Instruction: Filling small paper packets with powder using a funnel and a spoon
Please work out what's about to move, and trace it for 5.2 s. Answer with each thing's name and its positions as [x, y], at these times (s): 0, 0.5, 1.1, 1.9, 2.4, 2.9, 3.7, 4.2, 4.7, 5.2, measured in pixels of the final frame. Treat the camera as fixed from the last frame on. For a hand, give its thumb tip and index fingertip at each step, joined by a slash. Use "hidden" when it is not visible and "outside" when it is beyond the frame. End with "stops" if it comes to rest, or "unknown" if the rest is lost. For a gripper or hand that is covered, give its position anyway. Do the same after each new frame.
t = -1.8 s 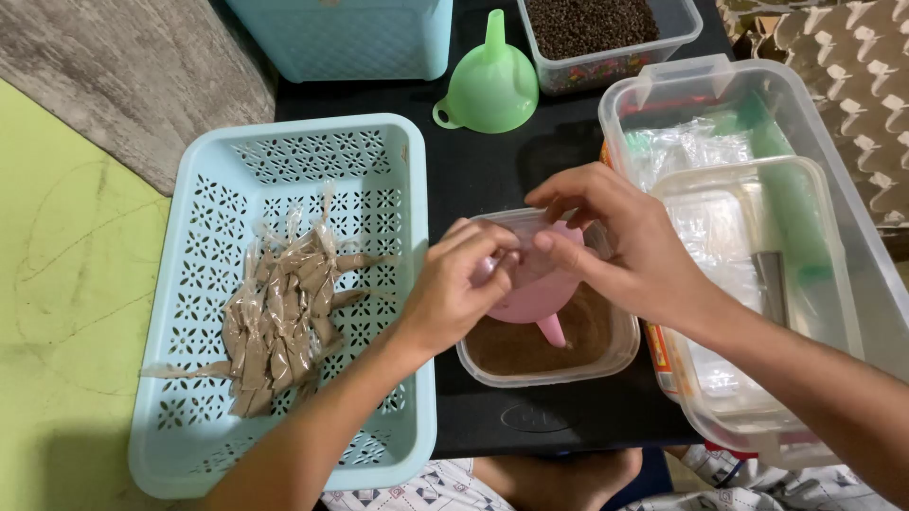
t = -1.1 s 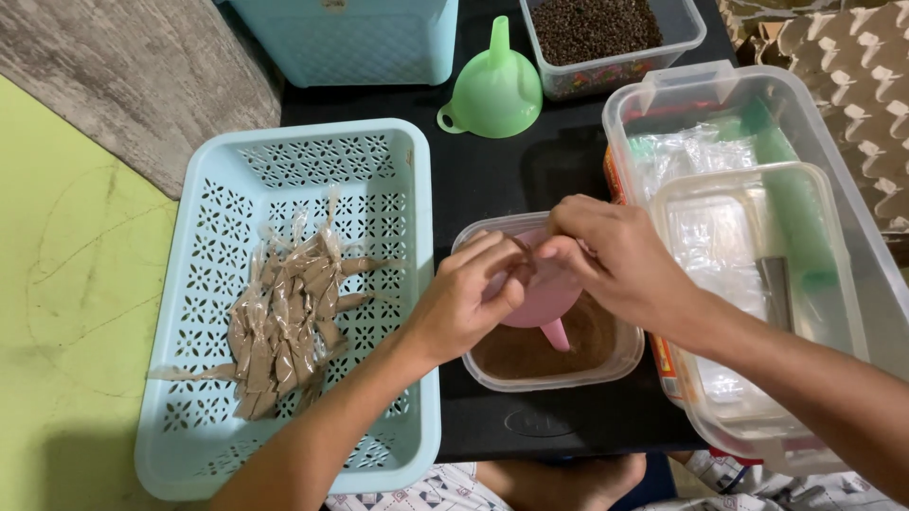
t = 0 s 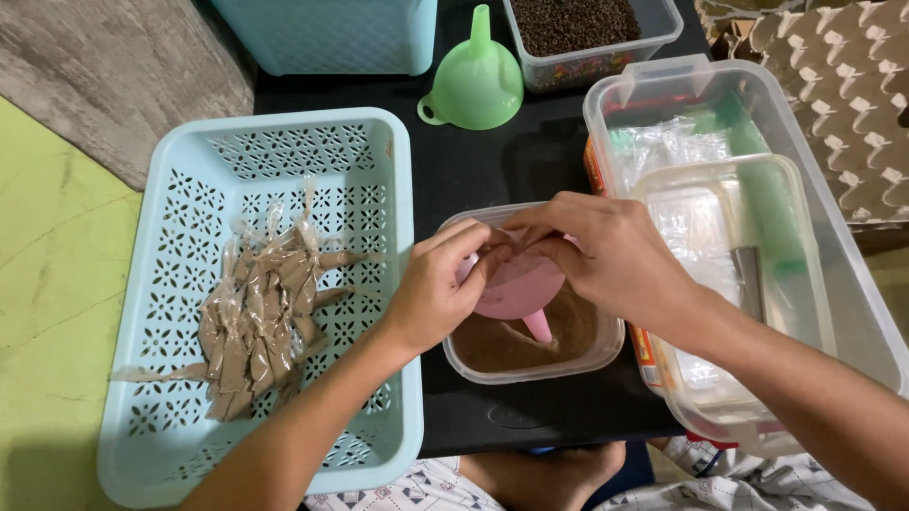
right hand: [526, 241]/[510, 228] [509, 232]/[528, 241] [526, 218]/[528, 230] [509, 243]/[527, 246] [507, 230]/[519, 244] [506, 236]/[511, 234] [518, 232]/[525, 239] [518, 232]/[533, 237] [522, 224]/[521, 231] [530, 215]/[521, 222]

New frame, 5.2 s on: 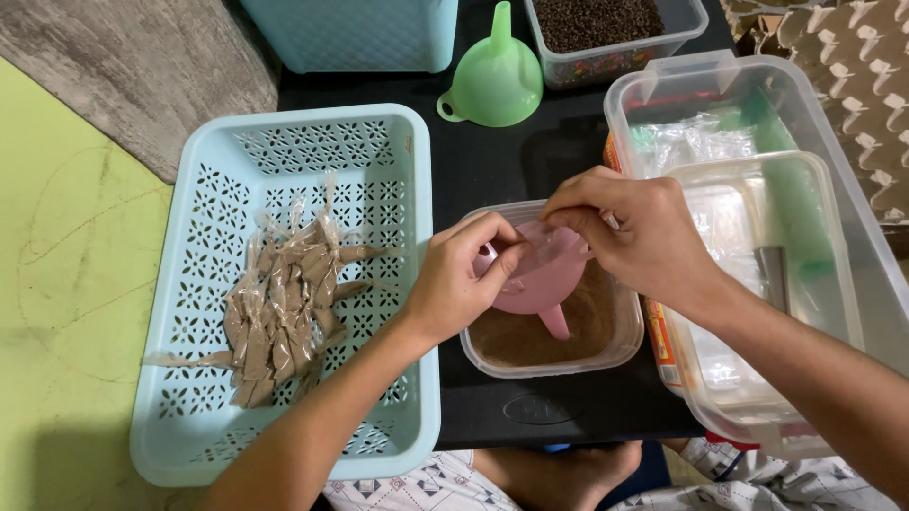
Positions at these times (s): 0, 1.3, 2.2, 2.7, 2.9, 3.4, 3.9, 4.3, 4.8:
pink plastic funnel: [540, 278] [540, 278] [540, 278] [540, 278] [540, 278] [540, 278] [540, 278] [534, 264] [560, 182]
small clear plastic packet: [537, 246] [539, 245] [531, 250] [523, 251] [529, 233] [526, 259] [525, 250] [465, 200] [456, 194]
left hand: [525, 245]/[520, 252] [526, 253]/[520, 251] [526, 250]/[524, 241] [516, 252]/[522, 246] [520, 243]/[527, 226] [532, 260]/[527, 250] [532, 260]/[522, 253] [472, 212]/[468, 209] [463, 207]/[456, 203]
right hand: [551, 210]/[543, 217] [548, 221]/[551, 219] [542, 235]/[547, 225] [544, 226]/[539, 235] [570, 203]/[552, 215] [544, 230]/[539, 233] [634, 186]/[572, 155] [595, 257]/[569, 260] [604, 229]/[585, 202]

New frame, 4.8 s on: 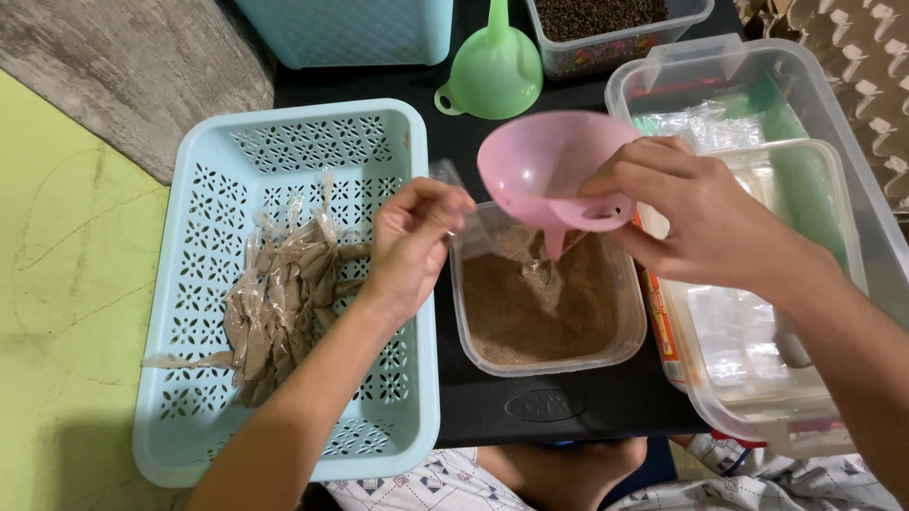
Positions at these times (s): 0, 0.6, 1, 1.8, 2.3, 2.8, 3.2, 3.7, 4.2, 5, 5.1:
pink plastic funnel: [557, 179] [564, 168] [602, 147] [624, 126] [621, 126] [622, 126] [617, 130] [605, 138] [579, 143] [442, 283] [439, 278]
small clear plastic packet: [452, 192] [515, 278] [514, 275] [520, 274] [523, 271] [524, 271] [524, 271] [524, 269] [502, 267] hidden hidden
left hand: [459, 205]/[452, 201] [525, 257]/[513, 252] [524, 256]/[507, 253] [526, 267]/[513, 264] [533, 268]/[523, 265] [534, 268]/[522, 267] [534, 269]/[520, 264] [533, 260]/[536, 245] [526, 252]/[525, 240] [379, 327]/[375, 323] [382, 319]/[379, 318]
right hand: [604, 225]/[584, 198] [611, 189]/[589, 175] [660, 131]/[651, 112] [697, 98]/[688, 89] [690, 118]/[683, 92] [696, 111]/[691, 85] [685, 121]/[678, 95] [667, 138]/[666, 116] [647, 158]/[650, 132] [499, 352]/[452, 356] [504, 335]/[461, 346]

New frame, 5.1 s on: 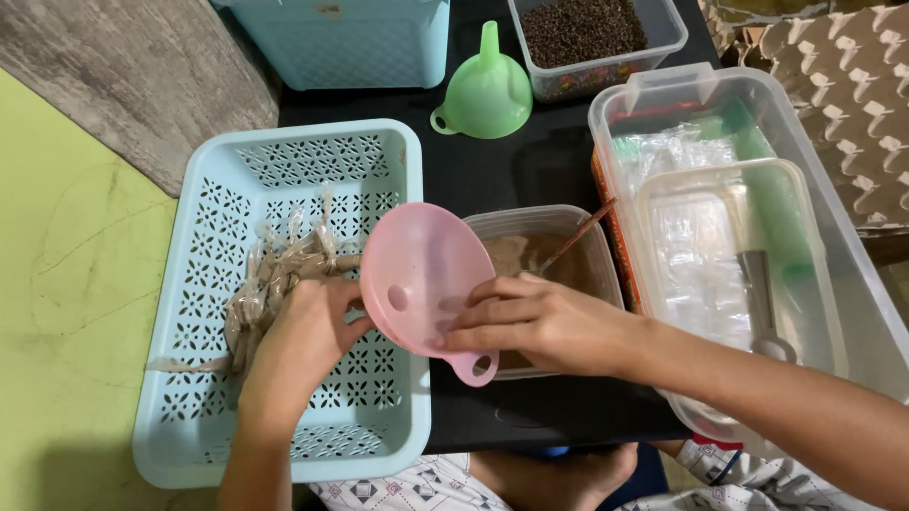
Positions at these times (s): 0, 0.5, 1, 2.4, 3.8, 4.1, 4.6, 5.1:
small metal spoon with reddish handle: [570, 241] [548, 265] [549, 246] [523, 225] [534, 255] [535, 255] [546, 222] [435, 242]
left hand: [375, 323]/[372, 323] [376, 310]/[363, 322] [382, 313]/[365, 323] [369, 309]/[349, 331] [370, 313]/[391, 313] [386, 293]/[384, 314] [394, 284]/[378, 317] [380, 297]/[382, 326]
right hand: [485, 332]/[446, 343] [564, 252]/[565, 251] [577, 229]/[582, 241] [565, 213]/[544, 213] [563, 242]/[556, 248] [557, 252]/[555, 253] [589, 211]/[574, 211] [459, 236]/[439, 236]

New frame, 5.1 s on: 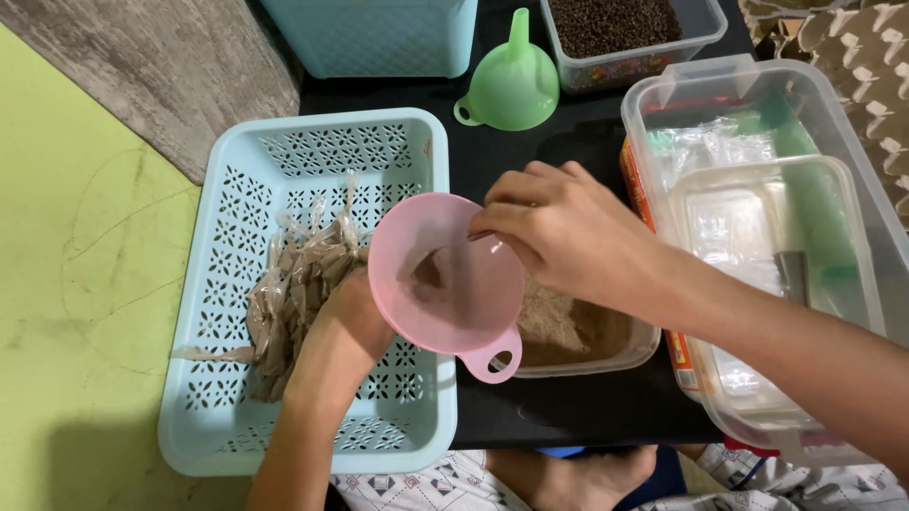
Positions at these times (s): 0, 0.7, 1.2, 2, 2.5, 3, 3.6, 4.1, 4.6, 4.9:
small metal spoon with reddish handle: [473, 237] [585, 239] [552, 267] [591, 231] [461, 242] [461, 258] [473, 240] [454, 260] [456, 275] [476, 270]
left hand: [411, 292]/[413, 321] [424, 283]/[408, 313] [401, 290]/[419, 302] [414, 294]/[401, 315] [400, 300]/[412, 324] [400, 302]/[421, 312] [393, 309]/[415, 316] [385, 314]/[405, 312] [401, 304]/[409, 331] [402, 301]/[424, 329]
right hand: [496, 231]/[475, 231] [641, 227]/[623, 223] [576, 259]/[578, 258] [635, 220]/[616, 223] [508, 230]/[475, 226] [501, 238]/[475, 241] [530, 218]/[491, 214] [533, 244]/[472, 245] [534, 264]/[472, 260] [540, 247]/[506, 251]

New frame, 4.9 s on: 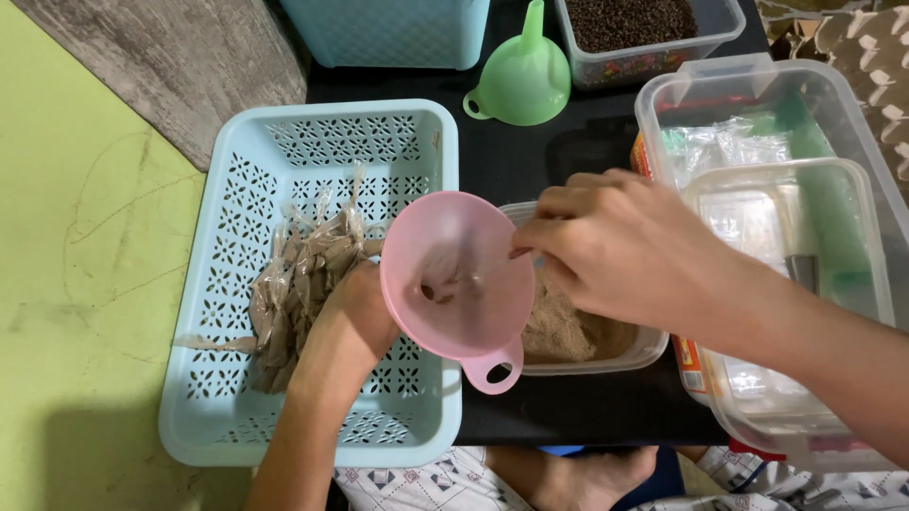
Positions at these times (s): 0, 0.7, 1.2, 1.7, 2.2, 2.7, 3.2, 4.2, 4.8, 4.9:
pink plastic funnel: [456, 280] [456, 282] [456, 282] [455, 282] [457, 281] [438, 273] [467, 190] [500, 160] [475, 142] [478, 146]
small metal spoon with reddish handle: [490, 264] [478, 260] [482, 279] [474, 276] [597, 258] [637, 210] stops
left hand: [411, 295]/[433, 323] [405, 295]/[421, 328] [409, 299]/[404, 335] [405, 304]/[409, 330] [413, 302]/[401, 320] [433, 274]/[434, 273] [548, 242]/[506, 212] [566, 236]/[540, 203] [568, 240]/[541, 216] [569, 239]/[543, 218]
right hand: [555, 243]/[520, 246] [540, 244]/[495, 246] [541, 262]/[498, 270] [546, 267]/[490, 268] [648, 243]/[628, 241] [542, 295]/[537, 277] [569, 255]/[535, 221] [548, 271]/[552, 228] [548, 276]/[554, 248] [547, 272]/[553, 249]

